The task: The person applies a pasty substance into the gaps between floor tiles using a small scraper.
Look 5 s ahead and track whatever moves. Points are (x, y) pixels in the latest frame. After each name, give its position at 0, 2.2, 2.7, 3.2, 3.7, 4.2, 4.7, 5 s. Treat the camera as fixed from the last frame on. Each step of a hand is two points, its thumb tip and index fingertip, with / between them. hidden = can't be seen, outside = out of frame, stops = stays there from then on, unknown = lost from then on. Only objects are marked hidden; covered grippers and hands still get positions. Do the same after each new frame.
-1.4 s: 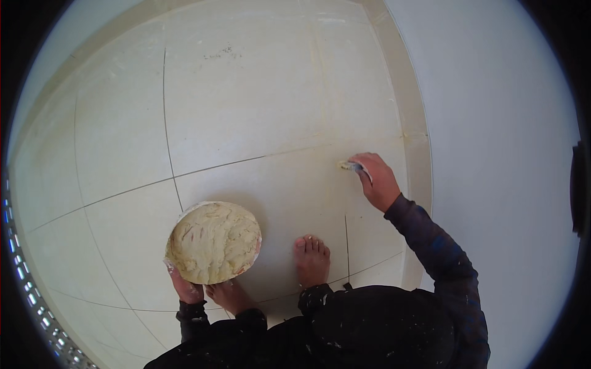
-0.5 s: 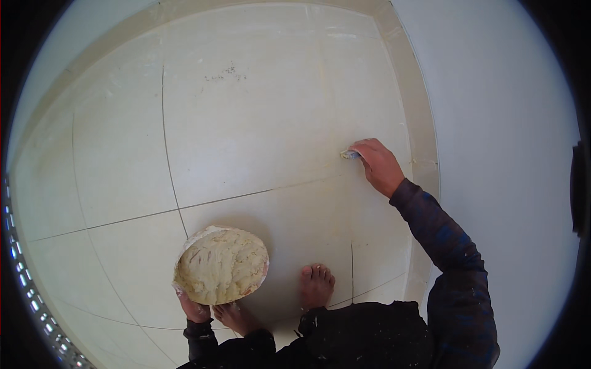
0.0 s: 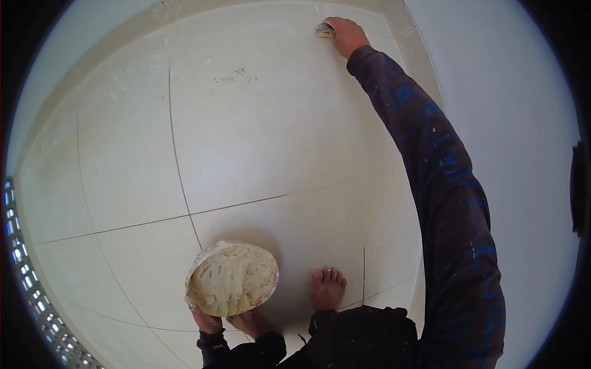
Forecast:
round tub of grout paste: (232, 279) (209, 256) (206, 251) (208, 251) (211, 250) stops
small scraper: (325, 30) (378, 270) (377, 218) (390, 260) (393, 255) (389, 291) (392, 302) (394, 232)
left hand: (192, 298)/(195, 276) (176, 269)/(185, 248) (171, 267)/(179, 245) (168, 268)/(180, 242) (170, 264)/(181, 241) (173, 264)/(185, 242) (170, 265)/(180, 242) (174, 263)/(185, 239)
right hand: (332, 30)/(325, 25) (378, 282)/(381, 275) (392, 219)/(382, 213) (401, 261)/(396, 256) (405, 256)/(399, 251) (402, 293)/(392, 291) (399, 308)/(395, 304) (410, 236)/(402, 231)

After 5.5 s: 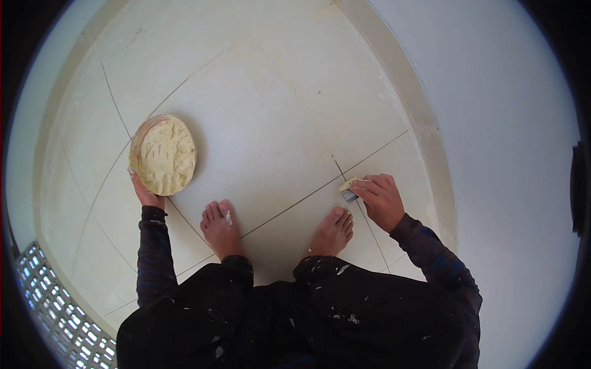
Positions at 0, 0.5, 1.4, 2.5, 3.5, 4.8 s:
small scraper: (349, 191) (340, 172) (364, 183) (348, 185) (419, 132) (326, 174)
right hand: (362, 195)/(353, 188) (355, 179)/(345, 170) (378, 193)/(370, 183) (353, 198)/(353, 183) (420, 144)/(425, 130) (340, 186)/(341, 168)

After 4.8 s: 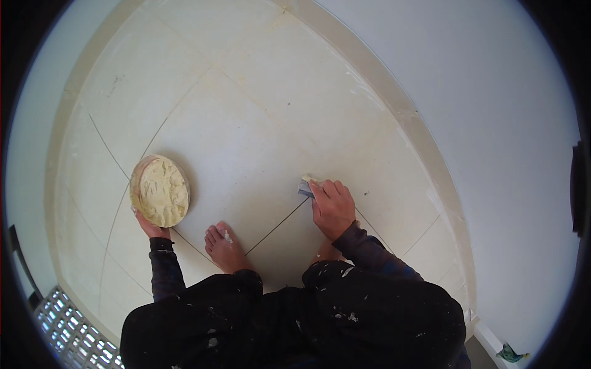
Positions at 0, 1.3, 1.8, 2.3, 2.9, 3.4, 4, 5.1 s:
round tub of grout paste: hidden (163, 189) (163, 191) (162, 195) (166, 213) (163, 204) (169, 203) (158, 220)
small scraper: (307, 187) (315, 174) (319, 185) (248, 121) (259, 72) (327, 36) (265, 61) (313, 89)
right hand: (322, 195)/(318, 179) (329, 174)/(317, 168) (332, 177)/(316, 174) (264, 117)/(249, 115) (266, 76)/(266, 73) (330, 43)/(333, 39) (266, 65)/(267, 56) (316, 84)/(320, 71)

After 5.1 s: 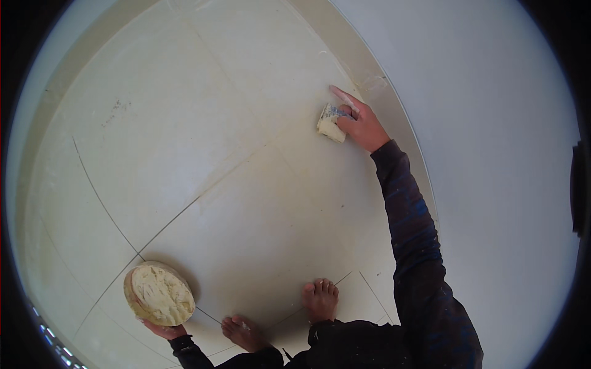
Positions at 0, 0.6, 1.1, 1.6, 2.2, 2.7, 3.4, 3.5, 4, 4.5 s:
round tub of grout paste: (159, 293) (158, 295) (160, 297) (162, 295) (164, 294) (166, 294) (174, 288) (174, 288) (168, 280) (172, 285)
small scraper: (332, 122) (343, 116) (367, 113) (360, 95) (369, 90) (338, 56) (385, 139) (390, 150) (348, 59) (315, 9)
left hand: (139, 314)/(141, 297) (143, 314)/(140, 297) (140, 317)/(142, 298) (144, 315)/(144, 298) (143, 315)/(149, 299) (141, 313)/(144, 297) (157, 312)/(153, 301) (156, 311)/(151, 299) (149, 303)/(147, 289) (152, 308)/(151, 293)
right hand: (339, 118)/(341, 90) (351, 115)/(358, 90) (367, 122)/(366, 107) (365, 108)/(367, 96) (370, 101)/(375, 91) (355, 60)/(350, 54) (397, 136)/(392, 134) (405, 150)/(400, 146) (350, 64)/(350, 51) (325, 15)/(323, 9)

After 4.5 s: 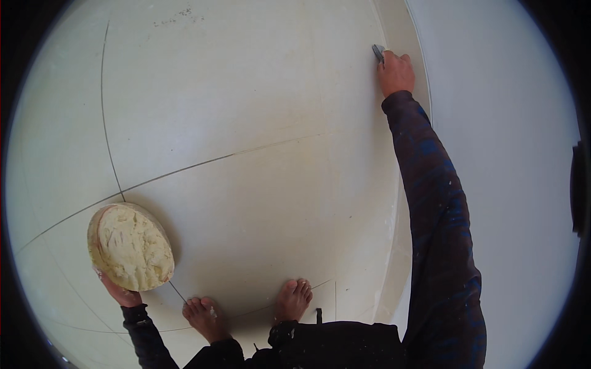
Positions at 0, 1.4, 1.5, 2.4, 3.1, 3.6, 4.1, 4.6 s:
round tub of grout paste: (130, 246) (134, 243) (133, 244) (132, 246) (136, 232) (138, 227) (129, 219) (125, 209)
small scraper: (379, 54) (398, 80) (397, 88) (389, 44) (368, 129) (320, 152) (374, 204) (383, 243)
left hand: (100, 266)/(103, 247) (99, 266)/(102, 246) (99, 268)/(101, 249) (100, 268)/(103, 249) (100, 252)/(105, 232) (100, 248)/(110, 226) (93, 242)/(101, 217) (90, 236)/(98, 210)
right hand: (384, 62)/(384, 57) (393, 76)/(391, 53) (394, 82)/(393, 57) (399, 52)/(397, 47) (373, 137)/(367, 126) (324, 162)/(326, 152) (364, 210)/(371, 205) (381, 248)/(386, 238)

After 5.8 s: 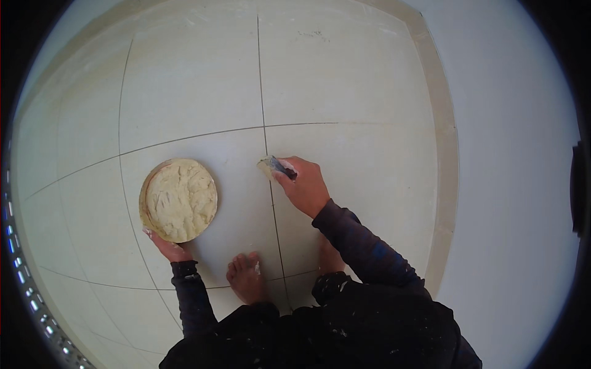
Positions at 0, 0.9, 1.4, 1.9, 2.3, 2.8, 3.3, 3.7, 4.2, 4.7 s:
round tub of grout paste: (179, 200) (180, 203) (176, 206) (184, 208) (178, 212) (177, 210) (175, 211) (179, 209) (184, 207) (184, 210)
small scraper: (275, 168) (209, 204) (196, 227) (261, 132) (305, 91) (331, 77) (228, 113) (283, 90) (263, 91) (265, 100)
left hand: (147, 227)/(152, 210) (152, 229)/(159, 213) (149, 228)/(155, 214) (150, 234)/(156, 217) (149, 237)/(153, 220) (151, 234)/(152, 220) (150, 232)/(151, 218) (150, 233)/(153, 218) (151, 235)/(155, 220) (152, 238)/(156, 221)
right hand: (278, 173)/(279, 163) (211, 212)/(212, 199) (201, 228)/(195, 217) (269, 137)/(268, 129) (310, 97)/(307, 84) (333, 83)/(335, 77) (235, 120)/(235, 111) (287, 97)/(289, 88) (263, 96)/(266, 88) (269, 105)/(269, 96)

